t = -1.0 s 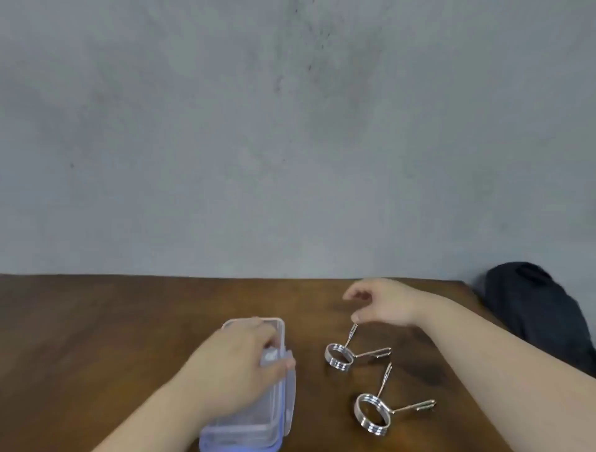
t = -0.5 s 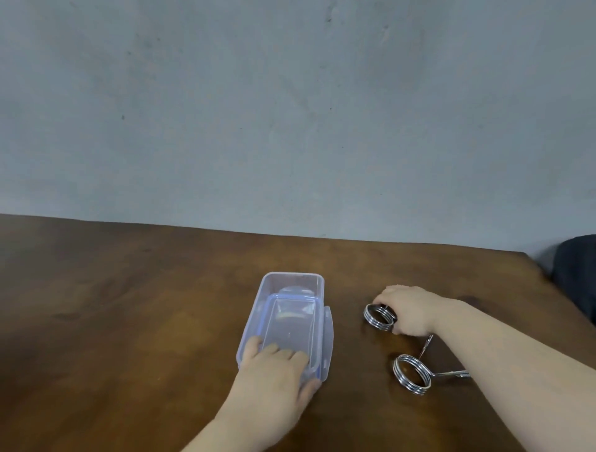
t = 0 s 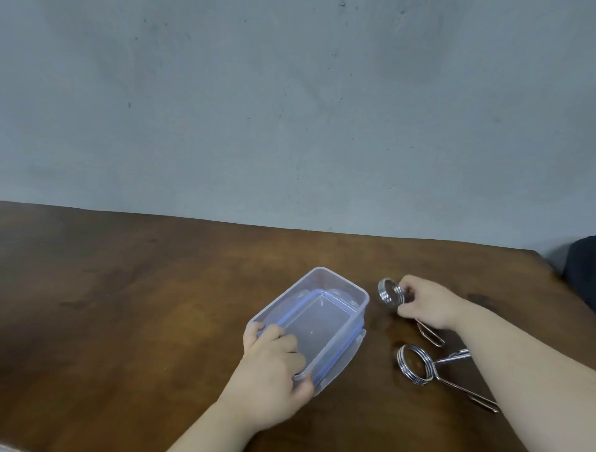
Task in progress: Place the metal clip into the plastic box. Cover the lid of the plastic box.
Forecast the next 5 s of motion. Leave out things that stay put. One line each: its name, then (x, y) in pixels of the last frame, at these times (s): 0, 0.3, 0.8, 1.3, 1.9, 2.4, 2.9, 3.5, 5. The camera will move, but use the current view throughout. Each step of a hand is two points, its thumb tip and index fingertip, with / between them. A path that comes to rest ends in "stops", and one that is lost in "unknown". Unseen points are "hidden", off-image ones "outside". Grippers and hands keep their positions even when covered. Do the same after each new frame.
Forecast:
clear plastic box: (309, 322) (328, 327) (332, 332) (336, 332) (336, 332) (336, 332) (336, 332) (336, 332) (353, 314)
clear lid with blue rim: (314, 337) (328, 344) (335, 350) (335, 347) (335, 347) (335, 347) (335, 347) (335, 347) (324, 414)
metal spring clip: (406, 304) (407, 246) (320, 327) (316, 334) (314, 335) (314, 335) (314, 335) (314, 335) hidden
metal spring clip: (435, 370) (435, 370) (435, 370) (435, 370) (431, 364) (453, 325) (333, 327) (336, 328) (352, 315)
left hand: (301, 373)/(283, 380) (297, 366)/(287, 374) (272, 370)/(282, 377) (276, 360)/(287, 368) (298, 369)/(296, 336) (296, 364)/(289, 331) (297, 363)/(291, 332) (295, 363)/(293, 331) (256, 349)/(266, 361)
right hand: (400, 311)/(402, 301) (387, 254)/(390, 237) (319, 335)/(322, 324) (313, 320)/(316, 311) (421, 393)/(412, 343) (438, 339)/(438, 314) (333, 337)/(328, 320) (335, 322)/(325, 312) (369, 335)/(395, 340)

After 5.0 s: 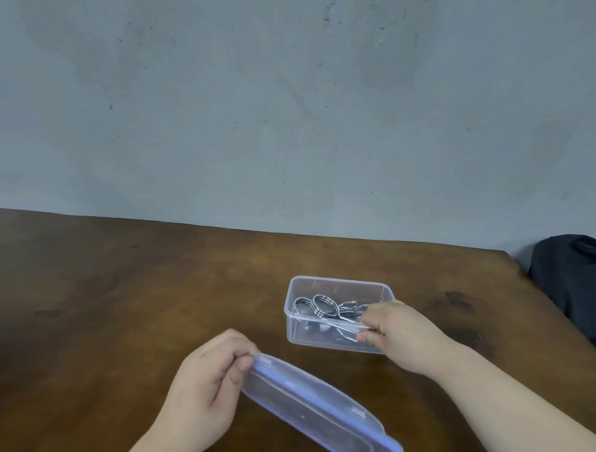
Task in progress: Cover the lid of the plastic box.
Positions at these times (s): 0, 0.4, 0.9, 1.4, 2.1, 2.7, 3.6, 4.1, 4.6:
clear plastic box: (340, 313) (340, 326) stops
clear lid with blue rim: (317, 405) (325, 345) (342, 315) (337, 311) (338, 314) stops
left hand: (249, 347)/(259, 358) (254, 298)/(267, 312) (307, 273)/(304, 265) (298, 281)/(298, 277) (300, 289)/(306, 271) (314, 281)/(313, 269) (331, 355)/(343, 280) (339, 320)/(316, 265) (314, 305)/(309, 271)
right hand: (356, 332)/(381, 336) (383, 325)/(376, 336) (390, 295)/(393, 302) (383, 288)/(386, 290) (383, 300)/(380, 283) (377, 292)/(374, 278) (354, 358)/(343, 282) (348, 341)/(359, 276) (372, 317)/(366, 280)

